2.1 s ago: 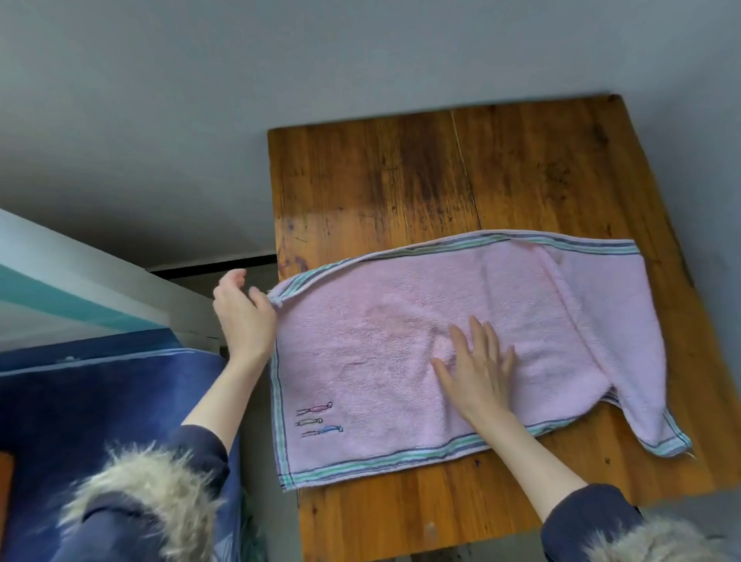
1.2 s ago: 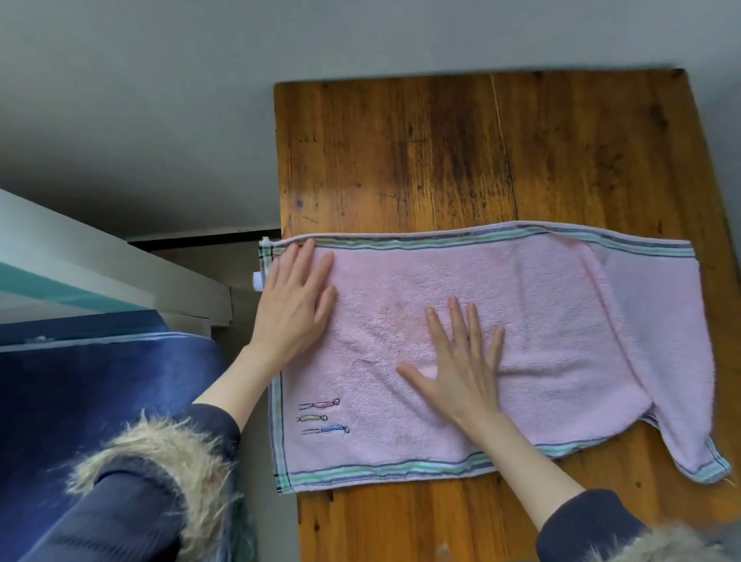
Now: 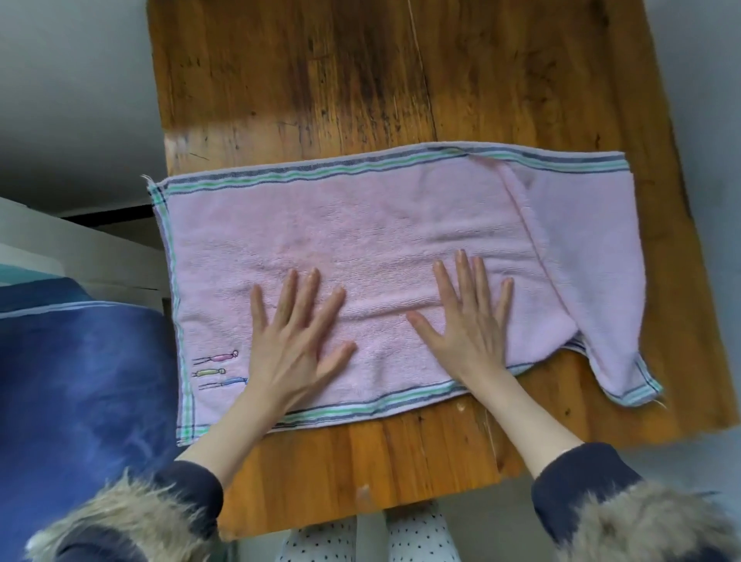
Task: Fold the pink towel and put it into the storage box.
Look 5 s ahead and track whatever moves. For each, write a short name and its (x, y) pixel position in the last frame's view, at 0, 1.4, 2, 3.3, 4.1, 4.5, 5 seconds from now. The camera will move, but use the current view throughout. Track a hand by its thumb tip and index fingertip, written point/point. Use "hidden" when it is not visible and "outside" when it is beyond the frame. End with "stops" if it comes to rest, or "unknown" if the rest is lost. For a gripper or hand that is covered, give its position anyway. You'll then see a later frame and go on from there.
pink towel with striped edges: (405, 278) (455, 258) (554, 237) (576, 336) (444, 361) (422, 330) (460, 306)
left hand: (349, 342)/(336, 291) (572, 309)/(570, 262) (737, 307)/(737, 300) (677, 189)/(688, 191) (311, 241)/(330, 255) (264, 296)/(297, 279) (302, 370)/(338, 358)
right hand: (412, 312)/(441, 260) (740, 308)/(729, 313) (740, 335)/(729, 327) outside (399, 452)/(398, 451) (343, 427)/(391, 390) (487, 418)/(502, 374)

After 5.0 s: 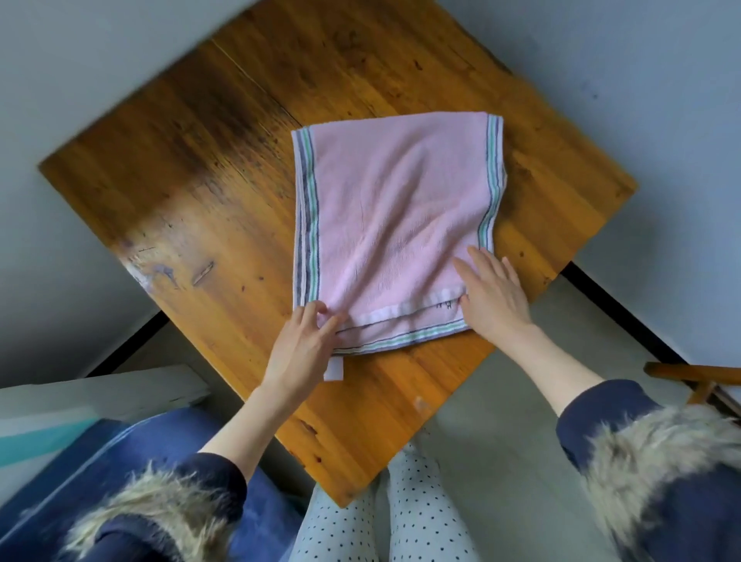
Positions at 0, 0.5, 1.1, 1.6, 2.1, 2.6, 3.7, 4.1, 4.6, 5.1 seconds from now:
pink towel with striped edges: (396, 229) (410, 231) (403, 241) (405, 228) (460, 110) outside hidden hidden (331, 43) outside
left hand: (318, 346)/(337, 320) (323, 291)/(322, 285) (337, 375)/(338, 351) (319, 329)/(323, 320) outside unknown
right hand: (469, 294)/(458, 258) (519, 249)/(508, 235) (491, 349)/(486, 342) (503, 323)/(498, 317) (711, 44)/(679, 47) unknown

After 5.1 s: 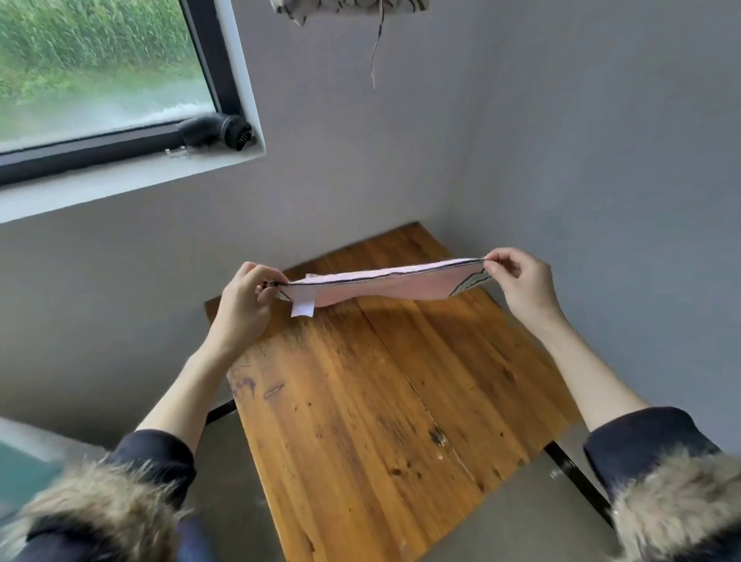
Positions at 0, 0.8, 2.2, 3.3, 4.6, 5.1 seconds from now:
pink towel with striped edges: (382, 284) (375, 422) (375, 421) (374, 417) (380, 449) (386, 459)
left hand: (272, 286)/(284, 283) (283, 535)/(305, 522) (305, 337)/(296, 345) (344, 442)/(340, 413) outside/(316, 560) (309, 550)/(316, 548)
right hand: (486, 264)/(482, 261) (471, 510)/(463, 509) (440, 339)/(443, 346) (408, 436)/(408, 406) (483, 531)/(478, 525) (494, 510)/(485, 506)

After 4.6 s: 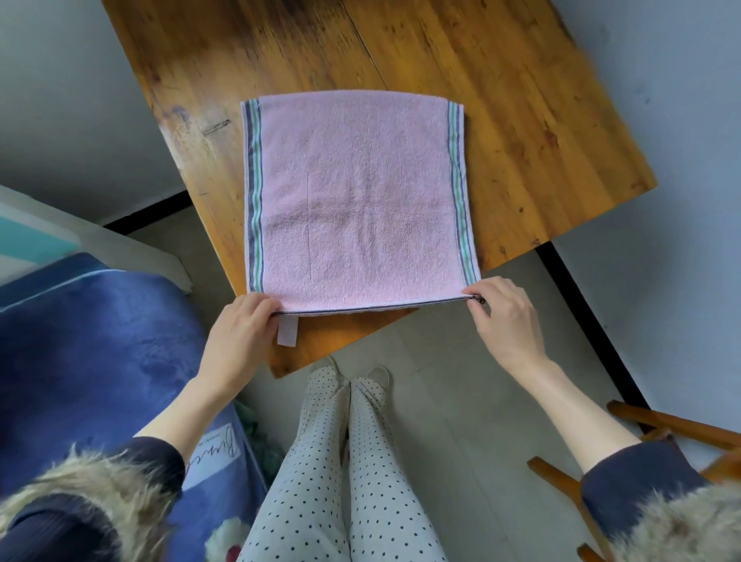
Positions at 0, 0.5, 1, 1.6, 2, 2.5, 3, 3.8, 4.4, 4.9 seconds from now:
pink towel with striped edges: (359, 205) (364, 210) (356, 172) (358, 179) (358, 174) (356, 168) (357, 173) (363, 177) stops
left hand: (270, 322)/(276, 312) (259, 296)/(268, 295) (237, 134)/(240, 132) (255, 123)/(260, 121) (261, 115)/(237, 92) (241, 191)/(250, 192) (250, 199)/(257, 208) (331, 226)/(329, 196) (322, 151)/(319, 126) (270, 197)/(257, 172)
right hand: (473, 301)/(469, 294) (494, 279)/(483, 275) (473, 122)/(472, 117) (453, 111)/(450, 109) (448, 99)/(465, 89) (348, 177)/(356, 143) (345, 174)/(357, 143) (371, 203)/(375, 169) (411, 152)/(425, 120) (328, 221)/(327, 182)

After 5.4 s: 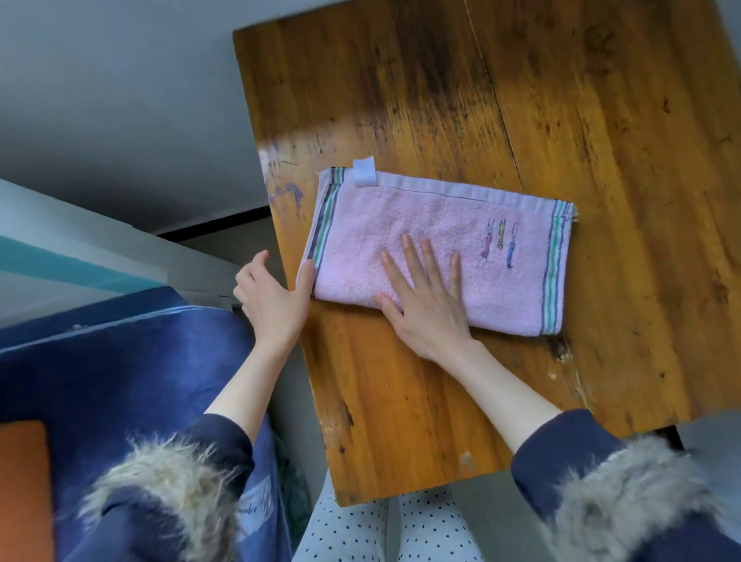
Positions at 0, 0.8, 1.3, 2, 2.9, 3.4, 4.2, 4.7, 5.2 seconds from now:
pink towel with striped edges: (438, 253) (399, 231) (453, 233) (463, 233) (471, 238) (471, 238) (463, 241) (470, 242) (478, 278)
left hand: (306, 260)/(264, 250) (280, 217)/(276, 236) (476, 294)/(478, 282) (456, 292)/(474, 261) (470, 230)/(466, 187) (460, 261)/(460, 221) (386, 217)/(394, 197) (424, 222)/(427, 224) (412, 268)/(411, 250)
right hand: (379, 292)/(385, 246) (381, 268)/(386, 233) (543, 241)/(517, 248) (511, 218)/(516, 212) (489, 224)/(503, 186) (483, 262)/(494, 225) (533, 245)/(522, 253) (517, 237)/(509, 242) (542, 255)/(532, 254)

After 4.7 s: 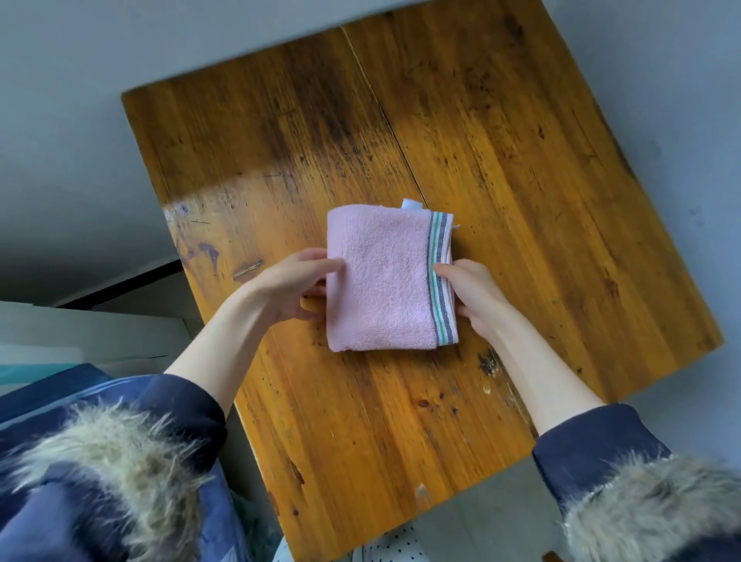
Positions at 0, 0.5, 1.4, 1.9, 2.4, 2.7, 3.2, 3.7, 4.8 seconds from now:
pink towel with striped edges: (390, 278) (397, 323) outside outside outside outside outside outside outside
left hand: (343, 267)/(348, 266) (331, 320)/(329, 301) outside outside outside outside outside outside unknown
right hand: (433, 268)/(427, 273) (448, 291)/(441, 289) outside outside outside outside outside outside unknown

